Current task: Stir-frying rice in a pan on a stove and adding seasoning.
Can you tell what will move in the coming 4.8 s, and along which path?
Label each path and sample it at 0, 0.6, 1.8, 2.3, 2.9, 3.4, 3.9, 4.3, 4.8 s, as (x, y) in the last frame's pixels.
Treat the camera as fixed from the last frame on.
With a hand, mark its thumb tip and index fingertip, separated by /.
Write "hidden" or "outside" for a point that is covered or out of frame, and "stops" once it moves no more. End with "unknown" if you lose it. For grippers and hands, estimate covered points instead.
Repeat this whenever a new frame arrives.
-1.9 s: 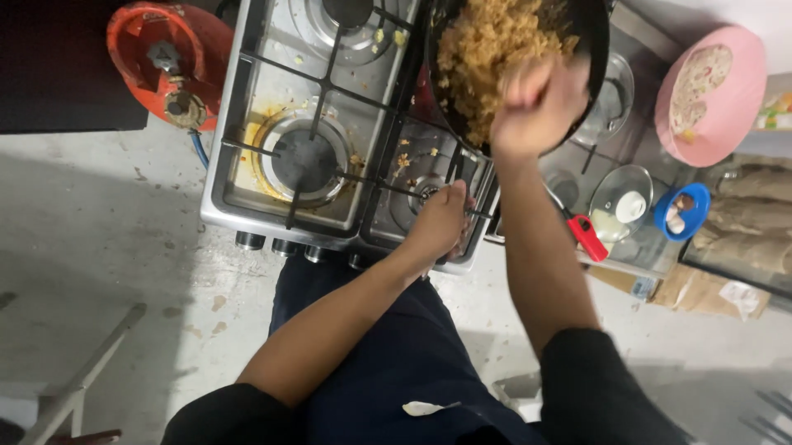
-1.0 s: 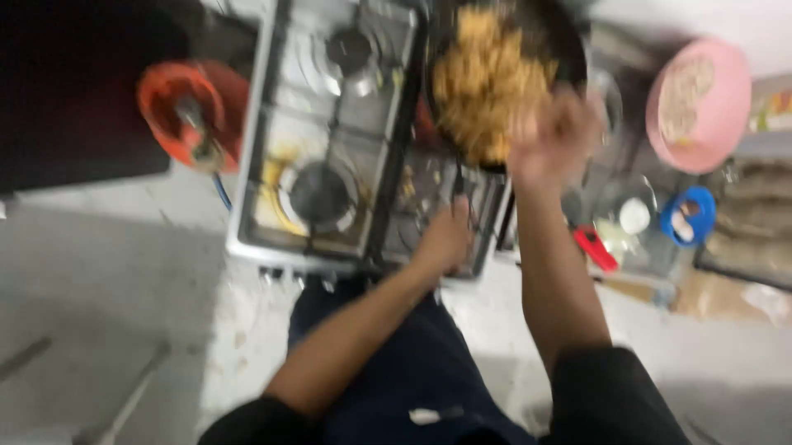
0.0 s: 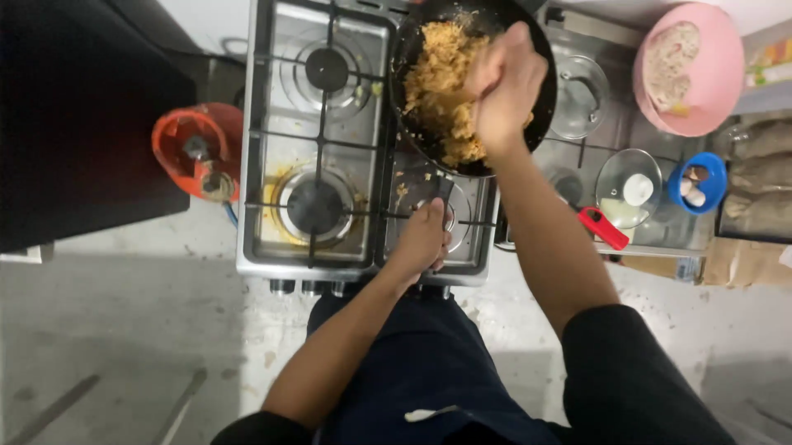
black frying pan with rice: (468, 87) (460, 78) (470, 70) (463, 62) (435, 59) (448, 60) (446, 72) stops
wooden spatula: (475, 89) (459, 119) (516, 128) (517, 159) (511, 117) (494, 125) (482, 127) (484, 120) (489, 109)
left hand: (439, 201)/(452, 222) (434, 194)/(448, 214) (437, 186)/(450, 204) (435, 185)/(450, 202) (427, 180)/(442, 198) (422, 187)/(433, 210) (409, 197)/(423, 214) (416, 195)/(431, 213) (409, 186)/(425, 203)
right hand: (519, 62)/(497, 99) (547, 67)/(513, 102) (641, 112)/(596, 154) (544, 186)/(525, 177) (554, 134)/(541, 129) (500, 153)/(524, 158) (491, 154)/(506, 151) (494, 152)/(508, 146) (517, 160)/(520, 148)

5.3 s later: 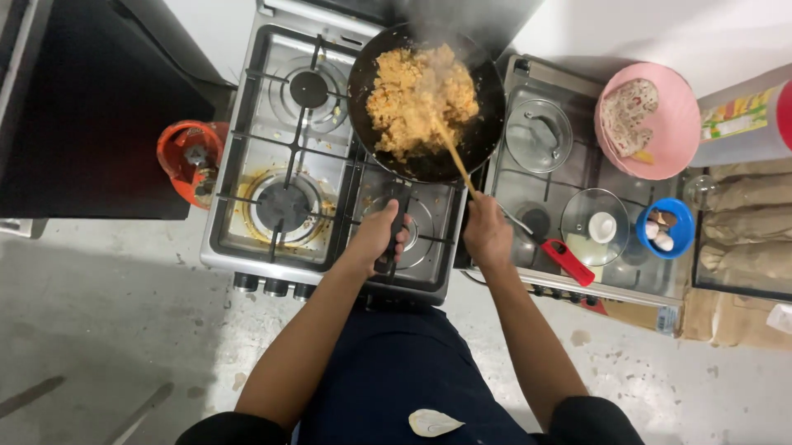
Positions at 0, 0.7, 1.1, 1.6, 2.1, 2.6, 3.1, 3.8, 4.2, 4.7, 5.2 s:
black frying pan with rice: (426, 104) (428, 118) (417, 122) (420, 112) (419, 119) (427, 115) (425, 103) (425, 108) (420, 104) (430, 114) (427, 103)
wooden spatula: (454, 155) (547, 117) (537, 116) (530, 119) (478, 130) (488, 101) (447, 106) (455, 90) (452, 84) (451, 91) (449, 121)
left hand: (394, 201)/(408, 221) (394, 215)/(399, 241) (393, 220)/(400, 252) (391, 212)/(395, 231) (392, 218)/(397, 238) (398, 219)/(406, 239) (400, 215)/(408, 237) (402, 216)/(410, 239) (410, 208)/(420, 234) stops
right hand: (472, 205)/(478, 199) (529, 196)/(542, 192) (531, 188)/(541, 186) (562, 153)/(563, 134) (519, 154)/(507, 139) (531, 44)/(531, 86) (480, 86)/(483, 115) (490, 65)/(487, 82) (506, 47)/(502, 78) (489, 49)/(489, 92) (482, 82)/(484, 117)

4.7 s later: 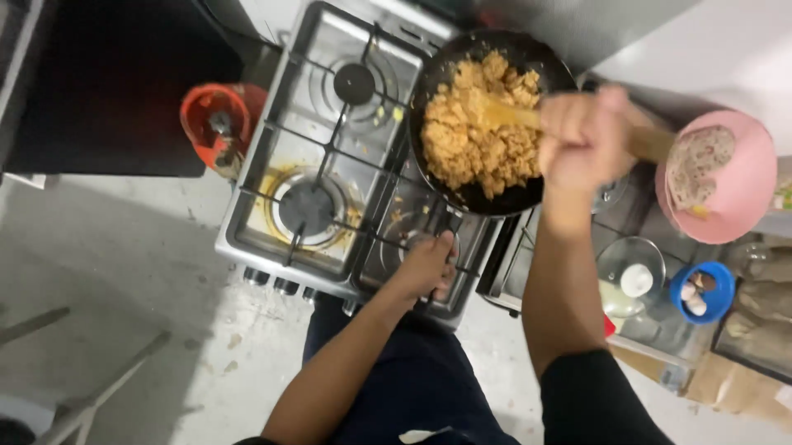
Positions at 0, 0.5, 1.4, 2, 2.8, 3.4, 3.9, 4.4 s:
black frying pan with rice: (491, 124) (491, 111) (495, 109) (499, 108) (491, 103) (488, 96) (488, 122) (503, 110)
wooden spatula: (530, 119) (517, 150) (551, 135) (551, 107) (527, 128) (533, 147) (489, 48) (527, 119)
right hand: (591, 85)/(574, 129) (568, 117)/(558, 153) (714, 111)/(633, 111) (710, 67)/(641, 103) (625, 116)/(585, 148) (632, 135)/(596, 163) outside (591, 99)/(567, 131)

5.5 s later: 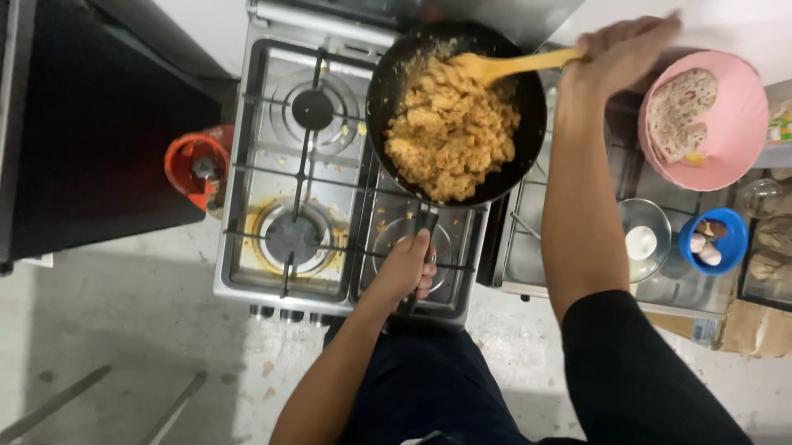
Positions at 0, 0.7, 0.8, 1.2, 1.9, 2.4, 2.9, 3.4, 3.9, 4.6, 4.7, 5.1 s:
black frying pan with rice: (455, 115) (455, 112) (455, 98) (458, 101) (457, 120) (450, 120) (450, 120) (452, 127) (453, 125) (453, 134) (453, 137) (479, 137)
wooden spatula: (526, 63) (487, 147) (508, 123) (523, 130) (511, 141) (478, 151) (477, 140) (535, 95) (522, 101) (571, 86) (584, 85) (479, 66)
left hand: (424, 235)/(431, 259) (428, 230)/(434, 254) (425, 233)/(432, 257) (434, 232)/(439, 258) (432, 233)/(437, 255) (433, 234)/(439, 259) (433, 235)/(438, 258) (427, 235)/(433, 257) (427, 237)/(433, 259) (422, 240)/(427, 263) (422, 241)/(427, 264) (433, 242)/(424, 276)
right hand: (682, 22)/(636, 42) (560, 155)/(545, 174) (578, 110)/(550, 144) (614, 139)/(580, 157) (630, 136)/(582, 156) (552, 141)/(526, 163) (588, 111)/(562, 122) (696, 46)/(633, 85) (661, 36)/(619, 72) (785, 31)/(718, 63) outside/(728, 67) outside/(601, 22)

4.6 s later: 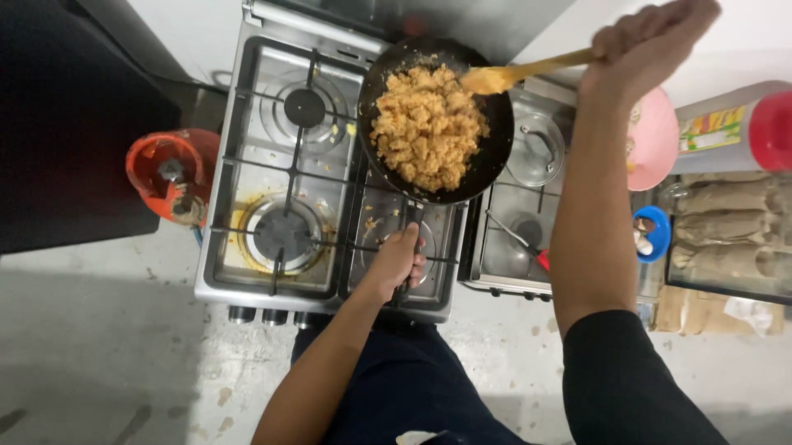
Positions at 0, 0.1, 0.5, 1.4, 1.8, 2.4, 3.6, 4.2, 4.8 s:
black frying pan with rice: (436, 121) (436, 124) (460, 121) (466, 105) (472, 113) (474, 117) (457, 112) (445, 103) (455, 99)
wooden spatula: (538, 68) (549, 67) (455, 57) (497, 39) (502, 47) (508, 56) (547, 144) (606, 300) (714, 417)
left hand: (414, 224)/(420, 247) (414, 226)/(420, 249) (425, 225)/(419, 259) (426, 226)/(427, 249) (430, 225)/(431, 251) (432, 220)/(433, 244) (416, 209)/(419, 231) (404, 206)/(406, 225) (407, 201)/(412, 221)
right hand: (707, 6)/(658, 37) (720, 10)/(666, 41) outside/(558, 10) outside/(584, 14) unknown

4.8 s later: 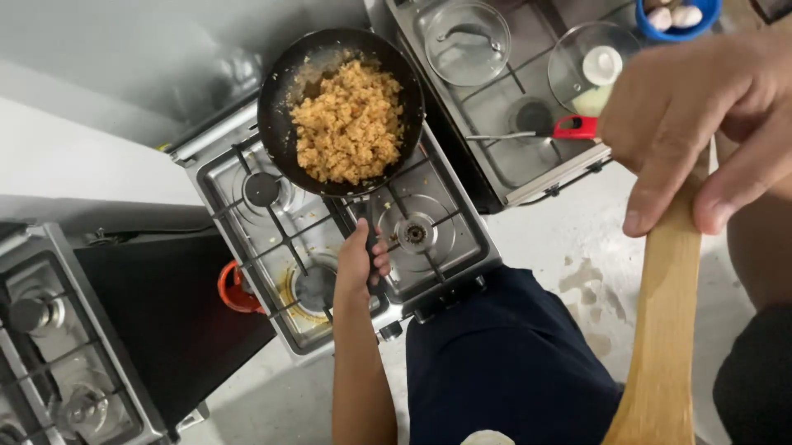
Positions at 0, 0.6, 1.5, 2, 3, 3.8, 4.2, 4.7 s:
black frying pan with rice: (340, 114) (331, 111) (326, 119) (315, 133) (335, 135) (319, 138) stops
wooden spatula: (666, 309) (495, 106) (404, 130) (403, 109) (391, 155) (373, 150) (368, 139) (386, 136)
left hand: (358, 219)/(376, 233) (363, 216)/(379, 230) (367, 222)/(382, 235) (357, 230)/(382, 236) (374, 231)/(395, 242) (362, 236)/(384, 249) stops
right hand: (717, 220)/(649, 225) (568, 152)/(568, 139) (442, 172)/(450, 161) (435, 111)/(440, 101) (411, 169)/(436, 164) (440, 176)/(409, 150) (431, 162)/(407, 140) (435, 167)/(418, 137)

